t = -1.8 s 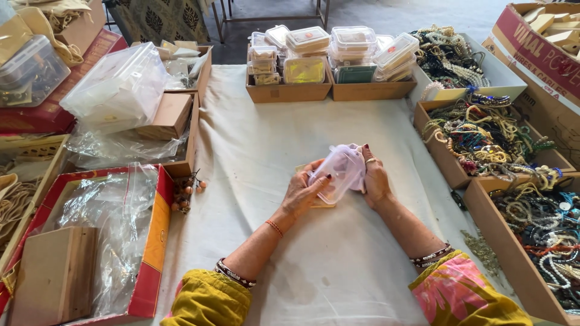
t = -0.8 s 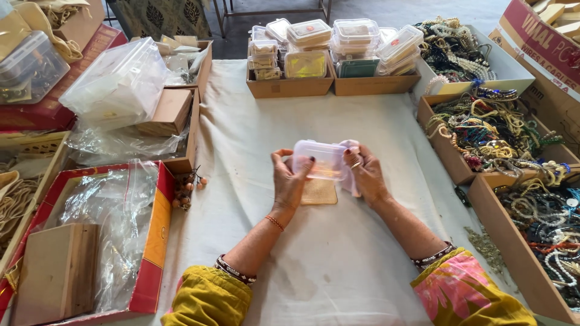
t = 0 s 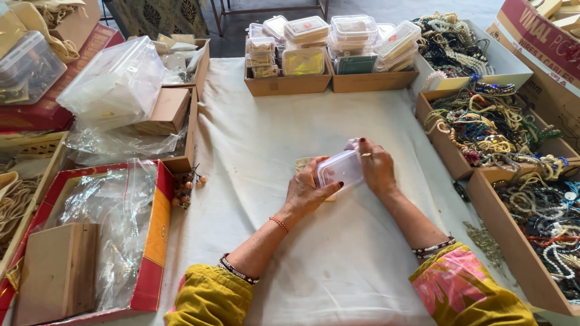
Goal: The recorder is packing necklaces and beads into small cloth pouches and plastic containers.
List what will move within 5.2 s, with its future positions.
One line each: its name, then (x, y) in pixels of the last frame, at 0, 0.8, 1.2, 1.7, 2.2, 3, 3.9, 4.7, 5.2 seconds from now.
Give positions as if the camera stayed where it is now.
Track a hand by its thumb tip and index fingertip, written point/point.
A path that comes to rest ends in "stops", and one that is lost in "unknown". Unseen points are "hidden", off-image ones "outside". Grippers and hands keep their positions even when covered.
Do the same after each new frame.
small clear plastic hinged container: (340, 170) (321, 157) (321, 158) (315, 160) (312, 155) (310, 151) (314, 157) (333, 161) (301, 145)
pink wiping cloth: (353, 148) (349, 173) (358, 159) (341, 160) (340, 172) (399, 138) (399, 146) stops
small beige drawstring pouch: (306, 170) (306, 170) (306, 170) (306, 170) (306, 170) (306, 170) (306, 170) (306, 170) (306, 187)
left hand: (341, 185)/(327, 159) (304, 153)/(299, 149) (315, 158)/(312, 146) (300, 154)/(302, 145) (316, 160)/(282, 135) (301, 151)/(280, 138) (306, 157)/(284, 139) (320, 169)/(322, 149) (298, 155)/(276, 139)
right hand: (361, 141)/(353, 144) (350, 147)/(337, 142) (364, 140)/(354, 146) (341, 165)/(342, 141) (339, 157)/(342, 149) (390, 143)/(393, 130) (342, 163)/(347, 141) (375, 140)/(363, 138) (325, 180)/(324, 166)

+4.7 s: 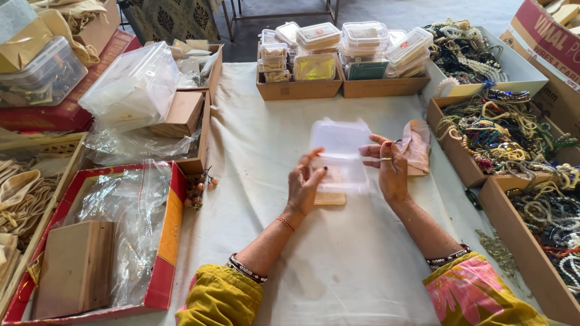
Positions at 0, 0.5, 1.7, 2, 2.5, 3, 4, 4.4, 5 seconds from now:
small clear plastic hinged container: (340, 163) (308, 147) (293, 145) stops
small beige drawstring pouch: (330, 188) (322, 186) (338, 174) (341, 178) (347, 175) (330, 163) (332, 174) stops
left hand: (327, 171)/(329, 151) (306, 157)/(283, 141) (305, 163)/(305, 141) (325, 174)/(333, 162) (335, 170)/(326, 143) (317, 157)/(317, 148) (327, 166)/(327, 157) (325, 165)/(325, 159) (328, 172)/(330, 164)
right hand: (383, 143)/(371, 140) (332, 183)/(331, 168) (351, 167)/(347, 156) (353, 171)/(343, 165) (356, 158)/(356, 152) (359, 150)/(352, 146) (340, 168)/(340, 158) (342, 167)/(341, 161) (337, 170)/(341, 155)

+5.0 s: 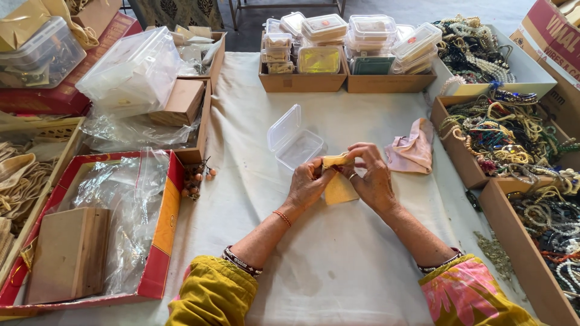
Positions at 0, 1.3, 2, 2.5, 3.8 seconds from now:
small clear plastic hinged container: (297, 143) (332, 162) stops
small beige drawstring pouch: (339, 178) (338, 166) (336, 175) (330, 173) (330, 171)
left hand: (335, 172)/(337, 164) (315, 153)/(317, 148) (316, 155)/(316, 147) (315, 157)/(309, 142) (326, 181)/(307, 134)
right hand: (344, 170)/(349, 155) (349, 158)/(358, 153) (352, 171)/(360, 164) (333, 177)/(333, 174) (339, 171)/(335, 163)

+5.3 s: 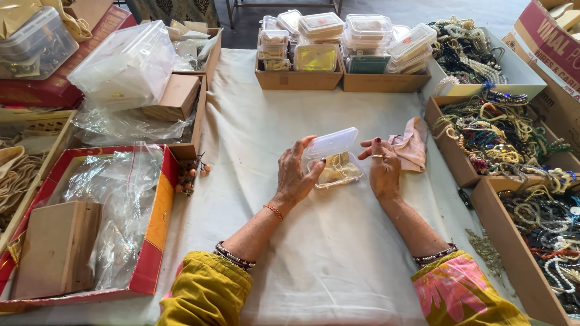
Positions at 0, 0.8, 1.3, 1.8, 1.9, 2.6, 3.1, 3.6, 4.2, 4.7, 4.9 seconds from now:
small beige drawstring pouch: (336, 170) (330, 169) (331, 168) (330, 166) (330, 166) (322, 173) (339, 168) (328, 158) (328, 159) stops
left hand: (321, 162)/(313, 136) (316, 167)/(309, 143) (319, 166)/(313, 140) (316, 172)/(313, 139) (319, 162)/(314, 141) (312, 156)/(316, 149) (335, 189)/(334, 152) (318, 156)/(313, 141) (308, 148)/(313, 142) (312, 151)/(316, 144) (314, 153)/(317, 146)
right hand: (377, 140)/(362, 159) (340, 162)/(339, 154) (344, 159)/(337, 168) (352, 155)/(344, 168) (351, 156)/(344, 168) (331, 175)/(329, 162) (383, 141)/(362, 146) (341, 164)/(348, 138) (343, 161)/(347, 138) stops

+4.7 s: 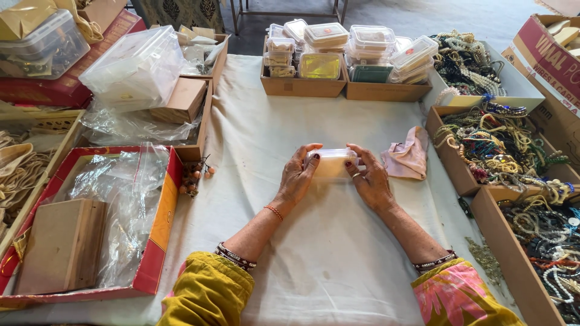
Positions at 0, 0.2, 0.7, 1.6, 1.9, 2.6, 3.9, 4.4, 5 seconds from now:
pink wiping cloth: (407, 157) (407, 157) (407, 157) (407, 157) (407, 157) (407, 157) (337, 147) (315, 150) (340, 144)
left hand: (317, 154)/(320, 148) (318, 156)/(321, 150) (318, 156)/(322, 150) (318, 157)/(320, 152) (317, 157)/(319, 152) (302, 147)/(300, 137) (325, 172)/(313, 147) (329, 176)/(316, 148) (327, 171)/(316, 145)
right hand: (347, 163)/(350, 143) (346, 164)/(348, 146) (347, 164)/(347, 146) (349, 164)/(346, 147) (348, 164)/(346, 148) (339, 174)/(346, 156) (340, 179)/(329, 152) (332, 181)/(320, 162) (341, 167)/(338, 144)

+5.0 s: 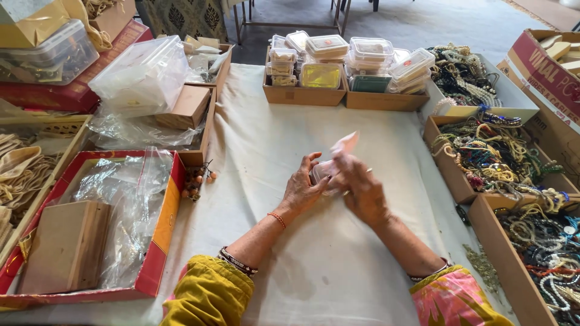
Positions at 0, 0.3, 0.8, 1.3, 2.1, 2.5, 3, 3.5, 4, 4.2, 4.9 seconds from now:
small clear plastic hinged container: (330, 173) (329, 174) (328, 158) (324, 167) (330, 173) (326, 169) (322, 162) (320, 160) (303, 147) (301, 149) (291, 128)
pink wiping cloth: (343, 152) (346, 153) (371, 157) (369, 163) (369, 163) (368, 162) (367, 163) (363, 163) (330, 154) (320, 154) (313, 160)
small beige drawstring pouch: hidden (328, 175) (328, 159) (324, 167) (330, 174) (326, 170) (322, 163) (320, 161) (303, 148) (301, 150) (291, 129)
left hand: (329, 178)/(318, 153) (326, 178)/(316, 152) (320, 166)/(305, 143) (316, 166)/(306, 147) (320, 171)/(311, 149) (315, 168)/(305, 146) (313, 167)/(303, 148) (311, 164)/(303, 148) (295, 153)/(281, 141) (293, 155)/(279, 142) (282, 136)/(273, 119)
right hand: (343, 174)/(339, 152) (343, 178)/(334, 158) (350, 169)/(361, 143) (342, 178)/(364, 143) (331, 193)/(342, 159) (339, 187)/(351, 152) (366, 179)/(364, 164) (365, 179)/(364, 163) (330, 158)/(327, 145) (318, 161)/(319, 150) (298, 174)/(300, 162)

